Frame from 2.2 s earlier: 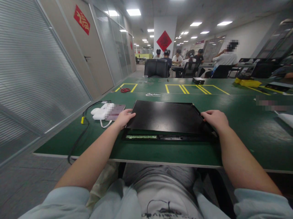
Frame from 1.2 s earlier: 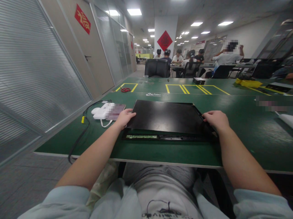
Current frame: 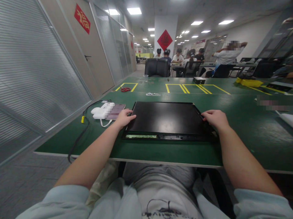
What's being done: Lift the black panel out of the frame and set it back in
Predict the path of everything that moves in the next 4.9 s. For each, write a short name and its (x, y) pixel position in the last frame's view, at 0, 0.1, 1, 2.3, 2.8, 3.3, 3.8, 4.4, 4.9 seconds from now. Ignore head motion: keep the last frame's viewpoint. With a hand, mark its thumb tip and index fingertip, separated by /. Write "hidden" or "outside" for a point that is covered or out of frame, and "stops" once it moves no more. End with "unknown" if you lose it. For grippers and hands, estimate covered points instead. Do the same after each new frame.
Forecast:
left hand: (137, 116)/(135, 114) (137, 117)/(135, 115) (136, 118)/(135, 116) (136, 119)/(136, 111) (133, 116)/(133, 110) (131, 118)/(135, 111) (132, 114)/(133, 105) (134, 111)/(131, 105) (136, 108)/(135, 106)

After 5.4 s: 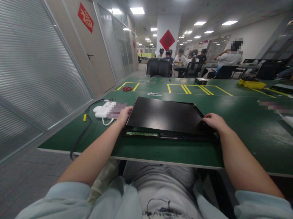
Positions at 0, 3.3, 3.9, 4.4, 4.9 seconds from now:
black flat panel: (168, 115) hidden (219, 106) stops
left hand: (134, 108)/(137, 109) (143, 122)/(141, 116) stops

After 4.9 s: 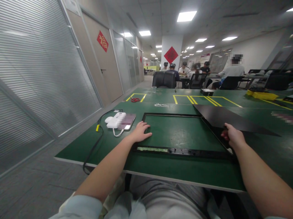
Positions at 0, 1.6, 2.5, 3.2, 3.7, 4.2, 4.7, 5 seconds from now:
black flat panel: (229, 120) (178, 121) (173, 125) (175, 128) stops
left hand: (151, 134)/(150, 127) (141, 120)/(143, 115) (141, 123)/(138, 119) (149, 125)/(140, 122) (150, 126)/(142, 124) (150, 126)/(143, 125) (148, 125)/(143, 126) (147, 124)/(143, 126)
right hand: (223, 125)/(223, 128) (215, 127)/(212, 124) (215, 126)/(213, 124) (216, 125)/(215, 125) (216, 126)/(214, 126) (216, 128)/(214, 127) stops

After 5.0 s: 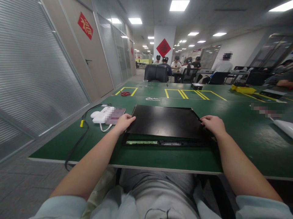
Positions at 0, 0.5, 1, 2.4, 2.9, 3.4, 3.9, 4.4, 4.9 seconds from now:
left hand: (137, 118)/(133, 119) (137, 119)/(133, 120) (137, 119)/(133, 119) (136, 118)/(133, 120) (136, 118)/(133, 119) (136, 118)/(132, 120) (136, 122)/(132, 124) (137, 124)/(132, 125) (133, 121)/(132, 117)

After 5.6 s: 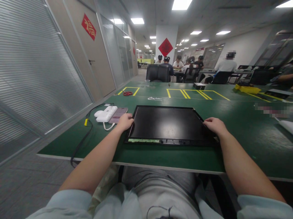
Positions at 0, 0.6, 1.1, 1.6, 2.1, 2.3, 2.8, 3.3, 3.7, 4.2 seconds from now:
black flat panel: (167, 123) (167, 120) (167, 120) (168, 120) (168, 118) (168, 118) (167, 117) (168, 114) (170, 108) (187, 109)
left hand: (132, 120)/(135, 121) (136, 115)/(135, 111) (137, 113)/(136, 112) (140, 114)/(134, 111) (140, 113)/(139, 110) (140, 112)/(140, 109) (138, 114)/(142, 106) (137, 115)/(141, 103) (129, 111)/(134, 99) (139, 113)/(142, 112)
right hand: (204, 123)/(203, 123) (204, 123)/(204, 123) (204, 123)/(204, 123) (203, 123)/(204, 123) (203, 123)/(204, 123) (203, 123)/(204, 123) (202, 122)/(204, 117) (201, 119)/(202, 120) (214, 109)/(205, 109) (224, 112)/(224, 109)

